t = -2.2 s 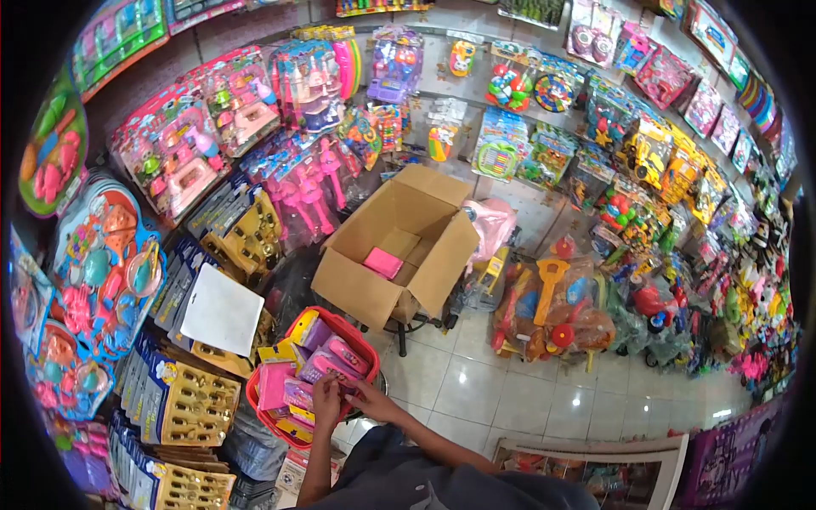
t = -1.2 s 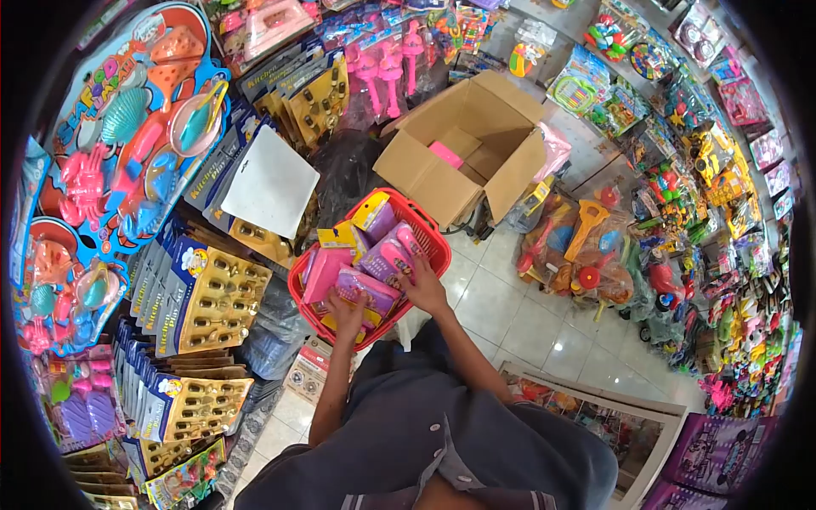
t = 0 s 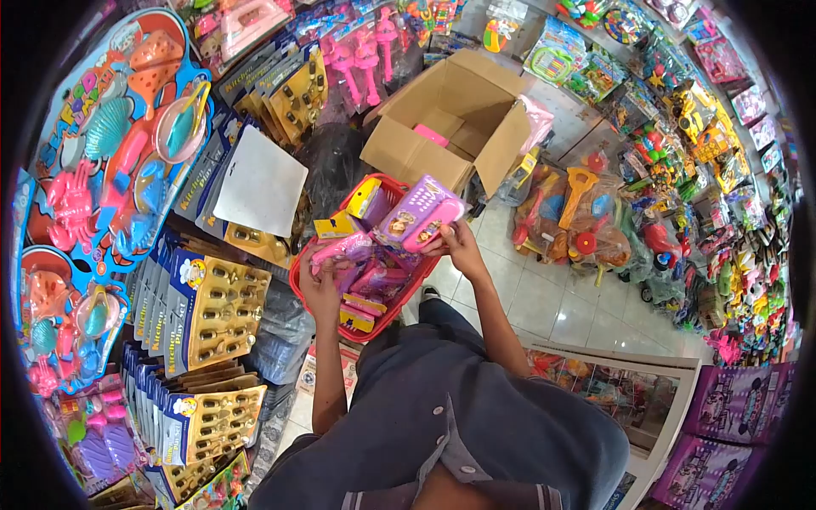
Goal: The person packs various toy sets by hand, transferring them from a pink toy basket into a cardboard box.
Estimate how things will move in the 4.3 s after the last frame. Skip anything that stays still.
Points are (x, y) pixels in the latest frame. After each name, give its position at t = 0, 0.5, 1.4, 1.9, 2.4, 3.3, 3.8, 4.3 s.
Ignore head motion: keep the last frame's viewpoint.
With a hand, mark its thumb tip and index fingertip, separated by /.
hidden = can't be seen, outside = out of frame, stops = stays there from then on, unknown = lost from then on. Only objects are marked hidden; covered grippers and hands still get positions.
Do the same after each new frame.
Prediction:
pink toy phone pack with yellow header: (342, 250) (384, 232) (498, 177) (526, 166) (471, 113) (436, 127) stops
purple toy phone pack with yellow header: (418, 215) (430, 232) (538, 190) (550, 181) (504, 109) (445, 114) stops
left hand: (328, 257)/(320, 247) (363, 250)/(364, 248) (508, 202)/(486, 178) (538, 182)/(517, 161) (493, 123)/(466, 107) (447, 126)/(430, 120) (444, 129)/(422, 125) (446, 122)/(431, 123)
right hand: (441, 226)/(439, 213) (484, 232)/(460, 230) (556, 202)/(575, 183) (568, 187)/(575, 169) (522, 105)/(520, 91) (453, 108)/(447, 101) (442, 127)/(462, 119) (443, 127)/(455, 121)

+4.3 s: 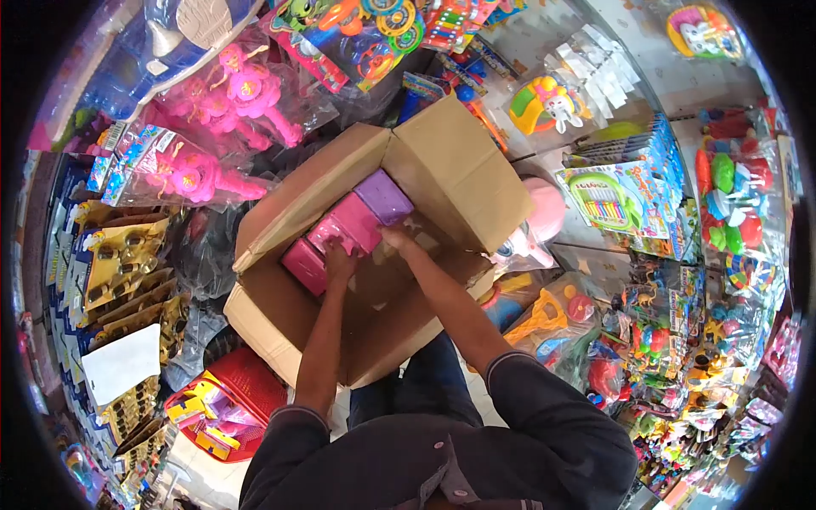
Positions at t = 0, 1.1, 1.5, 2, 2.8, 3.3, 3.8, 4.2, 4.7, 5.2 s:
pink toy phone pack with yellow header: (189, 417) (189, 417) (189, 417) (189, 417) (189, 417) (190, 413) (188, 433) (198, 433) (213, 433) (245, 432)
purple toy phone pack with yellow header: (250, 415) (250, 415) (250, 415) (250, 415) (250, 415) (249, 416) (259, 409) (263, 422) (258, 438) (279, 440)
left hand: (365, 246)/(344, 235) (395, 396)/(400, 384) (382, 462)/(390, 452) (313, 475)/(319, 465) (211, 450)/(206, 441) (193, 434)/(173, 428) (186, 455)/(173, 448) (187, 452)/(176, 442) (193, 449)/(188, 437) (226, 454)/(224, 439)
right hand: (371, 229)/(403, 210) (416, 392)/(429, 370) (412, 439)/(433, 422) (347, 450)/(355, 434) (244, 454)/(243, 443) (234, 435)/(230, 418) (249, 433)/(261, 422) (252, 449)/(254, 430) (258, 475)/(260, 460) (287, 482)/(293, 468)

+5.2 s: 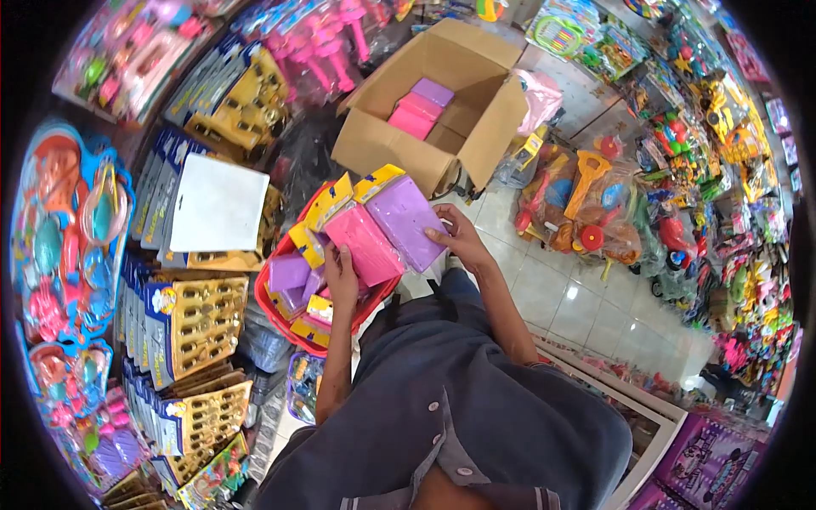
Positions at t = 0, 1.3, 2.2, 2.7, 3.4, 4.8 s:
pink toy phone pack with yellow header: (363, 244) (464, 109) (436, 155) (432, 176) (424, 156) (449, 118)
purple toy phone pack with yellow header: (405, 222) (497, 101) (456, 117) (449, 128) (445, 148) (445, 137)
left hand: (344, 247)/(340, 239) (466, 103)/(434, 85) (436, 145)/(402, 153) (432, 172)/(401, 171) (433, 145)/(415, 150) (431, 110)/(431, 109)
right hand: (426, 233)/(430, 214) (507, 102)/(499, 71) (458, 115)/(439, 94) (448, 125)/(436, 116) (429, 138)/(433, 134) (489, 95)/(482, 95)

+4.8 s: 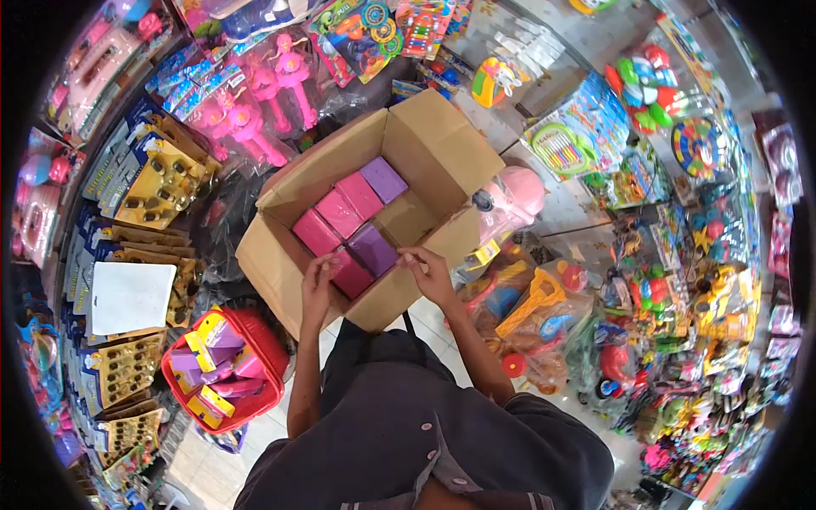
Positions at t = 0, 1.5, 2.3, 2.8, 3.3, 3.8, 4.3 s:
purple toy phone pack with yellow header: (218, 372) (218, 372) (217, 380) (192, 391) (232, 400) (314, 399) (389, 385)
pink toy phone pack with yellow header: (249, 365) (249, 365) (241, 377) (234, 401) (275, 436) (365, 438) (430, 425)
left hand: (327, 262)/(333, 254) (198, 398)/(200, 390) (204, 399)/(196, 387) (175, 416)/(175, 412) (218, 436)/(194, 414) (306, 426)/(280, 386) (392, 417)/(372, 379)
right hand: (407, 256)/(401, 250) (221, 387)/(220, 375) (244, 382)/(245, 359) (233, 387)/(239, 376) (284, 414)/(269, 397) (388, 420)/(371, 398) (454, 417)/(462, 387)

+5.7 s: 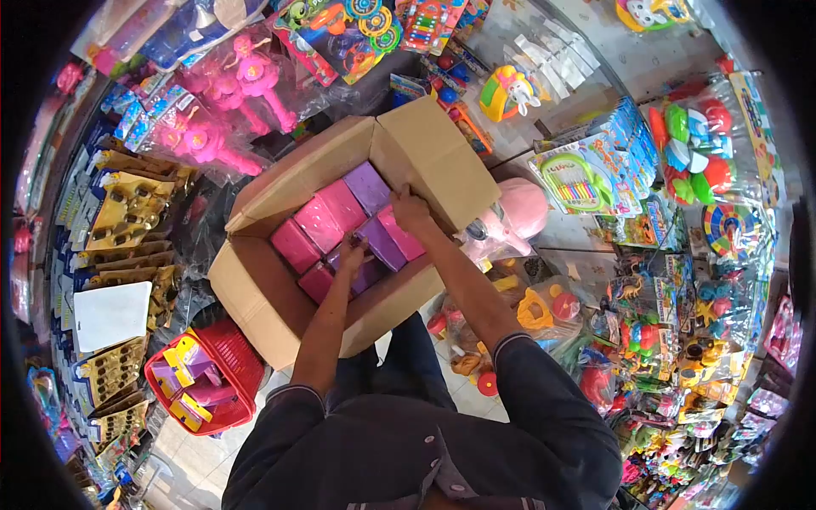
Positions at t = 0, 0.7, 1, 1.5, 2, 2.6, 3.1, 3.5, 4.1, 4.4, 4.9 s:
left hand: (369, 239)/(358, 230) (374, 225)/(362, 222) (366, 238)/(357, 229) (360, 237)/(353, 222) (356, 242)/(354, 228) (354, 245)/(350, 234) (355, 263)/(344, 244) (355, 264)/(352, 262) (374, 353)/(378, 341) (365, 418)/(366, 405) (280, 427)/(287, 413)
right hand: (391, 214)/(397, 197) (395, 210)/(387, 200) (394, 208)/(389, 202) (385, 221)/(377, 213) (382, 220)/(377, 211) (381, 233)/(385, 212) (374, 255)/(381, 241) (377, 277)/(376, 259) (379, 378)/(394, 349) (377, 401)/(384, 381) (328, 405)/(332, 385)

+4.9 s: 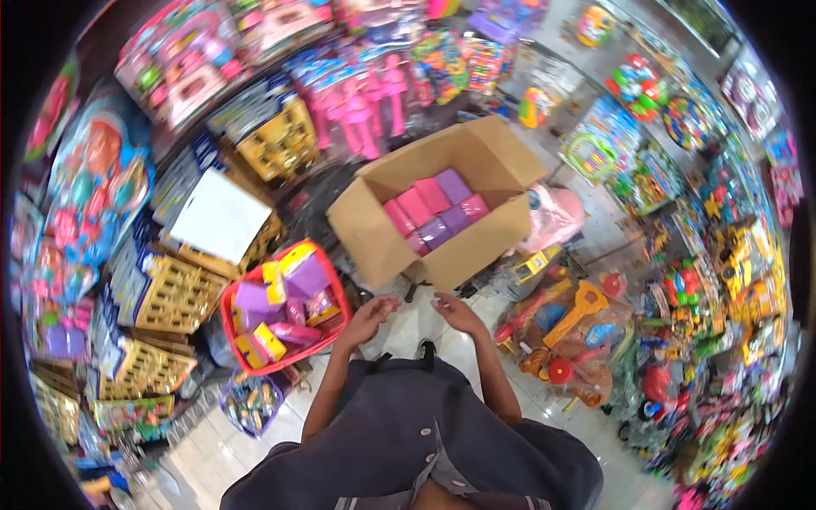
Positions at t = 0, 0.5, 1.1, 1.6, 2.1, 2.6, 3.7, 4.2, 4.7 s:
pink toy phone pack with yellow header: (296, 334) (296, 334) (269, 353) (280, 360) (279, 355) (284, 344) (369, 329) (412, 293) (429, 242)
pink toy phone pack with yellow header: (296, 311) (296, 311) (296, 311) (296, 311) (294, 325) (312, 291) (401, 300) (469, 284) (467, 223)
left hand: (388, 306)/(396, 299) (260, 329)/(269, 322) (255, 341)/(262, 338) (273, 354)/(264, 334) (267, 350)/(258, 335) (266, 342)/(257, 333) (330, 292)/(355, 286) (390, 263)/(396, 258) (419, 209)/(408, 203)
right hand: (433, 304)/(434, 296) (315, 307)/(315, 302) (319, 293)/(327, 290) (285, 320)/(289, 307) (294, 334)/(290, 315) (302, 295)/(309, 280) (414, 331)/(424, 298) (482, 298)/(497, 269) (483, 219)/(484, 202)

